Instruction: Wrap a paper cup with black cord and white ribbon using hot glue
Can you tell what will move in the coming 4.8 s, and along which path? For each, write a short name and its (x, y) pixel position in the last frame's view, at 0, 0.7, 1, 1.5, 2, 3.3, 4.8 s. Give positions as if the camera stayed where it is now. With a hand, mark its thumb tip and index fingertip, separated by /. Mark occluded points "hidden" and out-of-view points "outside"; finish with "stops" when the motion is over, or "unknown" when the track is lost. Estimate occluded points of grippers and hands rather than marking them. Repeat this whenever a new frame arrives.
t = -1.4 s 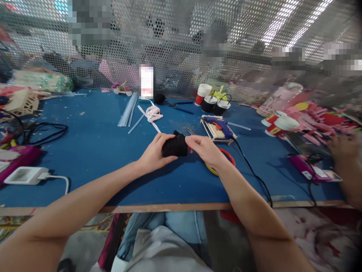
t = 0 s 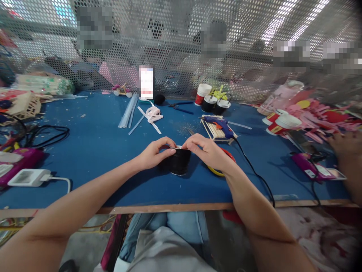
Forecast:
paper cup wrapped in black cord: (179, 161) (179, 159) (182, 163) (183, 162) (182, 160) (173, 151) (163, 129)
scissors with red and yellow handles: (218, 157) (218, 157) (218, 157) (218, 157) (218, 157) (218, 157) (209, 151)
left hand: (176, 150)/(174, 151) (174, 148)/(173, 148) (176, 153)/(174, 152) (175, 154)/(173, 154) (178, 162)/(178, 148) (172, 151)/(174, 140) (167, 142)/(164, 115)
right hand: (187, 144)/(185, 150) (184, 144)/(183, 150) (182, 144)/(182, 150) (184, 143)/(183, 151) (183, 144)/(183, 149) (187, 141)/(181, 139) (215, 151)/(198, 148)

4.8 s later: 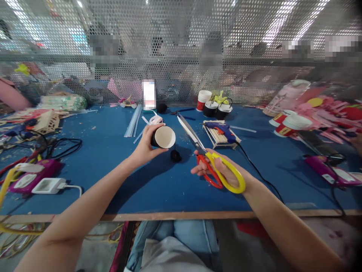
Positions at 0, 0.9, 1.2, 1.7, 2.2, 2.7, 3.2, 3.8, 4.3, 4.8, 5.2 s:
paper cup wrapped in black cord: (163, 138) (171, 126) (171, 134) (173, 135) (172, 136) (170, 153) (172, 159) (178, 157) (185, 157) (177, 155) (179, 156)
small ball of black cord: (176, 156) (176, 156) (176, 156) (176, 156) hidden hidden hidden hidden (172, 150) (176, 130) (176, 131)
left hand: (168, 149)/(164, 125) (176, 138)/(172, 112) (176, 145)/(174, 119) (178, 149)/(175, 120) (178, 148)/(172, 121) (164, 140)/(179, 147) (170, 148)/(182, 157) (179, 157)/(183, 159) (171, 152)/(173, 149) (176, 131)/(175, 126) (173, 153)/(176, 136)
right hand: (213, 158)/(198, 155) (208, 139)/(188, 153) (208, 144)/(190, 153) (204, 150)/(191, 153) (201, 146)/(194, 156) (206, 157)/(208, 151) (181, 152)/(185, 157) (184, 155)/(188, 157) (187, 162)/(189, 163) (179, 165)/(178, 162) (213, 128)/(213, 132)

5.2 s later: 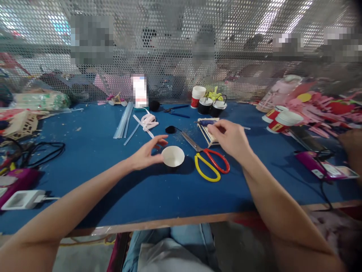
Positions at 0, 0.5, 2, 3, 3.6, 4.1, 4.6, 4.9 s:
paper cup wrapped in black cord: (173, 158) (172, 156) (161, 148) (161, 148) (163, 150) (162, 149) (163, 151) (164, 151)
blue hot glue gun: (209, 123) (216, 127) (202, 151) (203, 151) (205, 149) (203, 151) (203, 145) (204, 145)
left hand: (166, 156)/(169, 136) (175, 168)/(173, 150) (159, 139)/(158, 143) (159, 139)/(158, 144) (161, 141)/(159, 145) (159, 140)/(159, 145) (161, 143)/(160, 145) (162, 144)/(160, 145)
right hand: (208, 128)/(208, 132) (220, 133)/(225, 135) (195, 159)/(198, 157) (196, 159)/(197, 158) (199, 158)/(197, 157) (196, 159)/(198, 160) (197, 155)/(203, 161) (197, 154)/(206, 160)

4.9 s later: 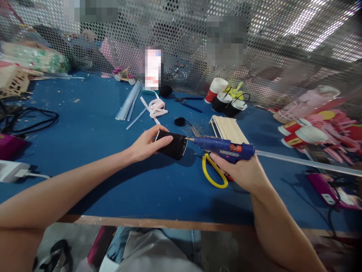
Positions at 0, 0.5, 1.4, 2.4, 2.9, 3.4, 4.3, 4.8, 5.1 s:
paper cup wrapped in black cord: (173, 145) (172, 143) (171, 143) (173, 145) (173, 145) (174, 147) (175, 147) (177, 148) (181, 149)
blue hot glue gun: (226, 148) (224, 156) (226, 154) (229, 148) (229, 151) (228, 146) (230, 146) (247, 130) (251, 120)
left hand: (173, 137)/(169, 137) (171, 134)/(168, 135) (171, 134)/(169, 137) (173, 142)/(170, 135) (172, 143)/(170, 135) (173, 144)/(171, 137) (174, 143)/(171, 138) (175, 160)/(177, 138) (177, 160)/(178, 139)
right hand: (211, 156)/(220, 165) (209, 163)/(219, 171) (209, 161)/(219, 169) (213, 157)/(225, 168) (214, 159)/(225, 170) (213, 156)/(226, 169) (215, 154)/(222, 166) (230, 138)/(235, 140) (240, 123)/(243, 135)

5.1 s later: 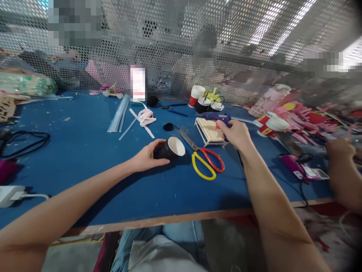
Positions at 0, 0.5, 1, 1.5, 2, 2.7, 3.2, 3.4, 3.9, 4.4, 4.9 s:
paper cup wrapped in black cord: (170, 150) (163, 152) (165, 152) (165, 152) (165, 152) (165, 152) (165, 152) (165, 152) (169, 153) (175, 160) (173, 161)
blue hot glue gun: (221, 119) (210, 124) (213, 128) stops
strip of white ribbon: (144, 125) (144, 125) (146, 126) (145, 104) (144, 83) (145, 155) (156, 186) (157, 176) (164, 166) (171, 159) (169, 155)
left hand: (169, 161)/(168, 143) (159, 166)/(163, 144) (150, 134)/(150, 138) (151, 103)/(149, 105) (137, 67)/(132, 70) (127, 138)/(123, 127) (165, 184)/(162, 183) (157, 175)/(153, 178) (162, 165)/(157, 167) (169, 160)/(161, 162) (167, 157)/(160, 160)
right hand: (217, 122)/(222, 132) (214, 128)/(218, 127) (215, 125)/(215, 128) (214, 125)/(214, 128) (195, 130)/(194, 124) (171, 173)/(170, 179) (167, 186)/(166, 191) (176, 169)/(171, 160) (176, 158)/(171, 151) (183, 161)/(180, 157) (181, 162)/(177, 157)

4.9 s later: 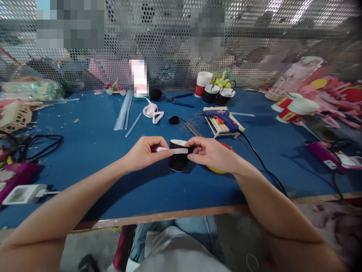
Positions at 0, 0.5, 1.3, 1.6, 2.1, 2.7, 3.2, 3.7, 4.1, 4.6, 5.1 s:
paper cup wrapped in black cord: (179, 156) (180, 156) (179, 157) (179, 157) (180, 152) (179, 157) (179, 157) (179, 158) (179, 160) (179, 163) (179, 165)
strip of white ribbon: (174, 151) (176, 153) (177, 153) (177, 150) (183, 166) (177, 152) stops
left hand: (173, 153)/(166, 155) (175, 155)/(169, 157) (174, 152)/(173, 155) (174, 151)/(169, 154) (180, 166)/(179, 170) (174, 154)/(169, 157) (174, 154)/(169, 157) (173, 153)/(168, 157) (173, 153)/(165, 156) (170, 151)/(162, 157) (170, 152)/(161, 158)
right hand: (188, 156)/(184, 151) (184, 158)/(185, 153) (184, 159)/(184, 154) (184, 157)/(184, 154) (185, 161)/(183, 154) (184, 158)/(184, 155) (184, 153)/(185, 156) (184, 154)/(187, 157) stops

